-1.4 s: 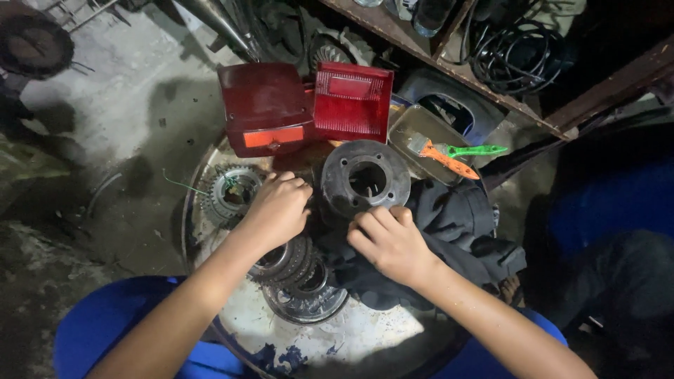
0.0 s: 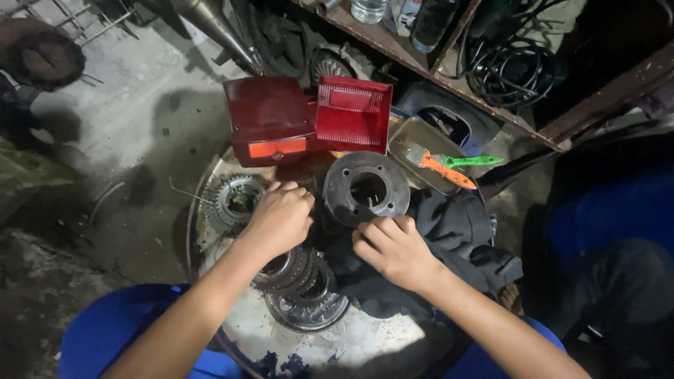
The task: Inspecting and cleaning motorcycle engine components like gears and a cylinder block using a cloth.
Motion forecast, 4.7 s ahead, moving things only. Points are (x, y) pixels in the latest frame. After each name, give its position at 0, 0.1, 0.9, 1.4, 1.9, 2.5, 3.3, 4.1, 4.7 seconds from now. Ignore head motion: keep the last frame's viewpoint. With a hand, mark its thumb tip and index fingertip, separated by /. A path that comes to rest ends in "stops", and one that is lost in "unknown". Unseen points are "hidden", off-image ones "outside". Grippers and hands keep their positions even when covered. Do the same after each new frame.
right hand: (355, 238)/(362, 242) (355, 238)/(362, 242) (380, 239)/(385, 245) (362, 234)/(366, 244) (365, 233)/(365, 242) (384, 237)/(386, 241) (374, 237)/(381, 240) (353, 240)/(361, 243) (385, 239)/(384, 239)

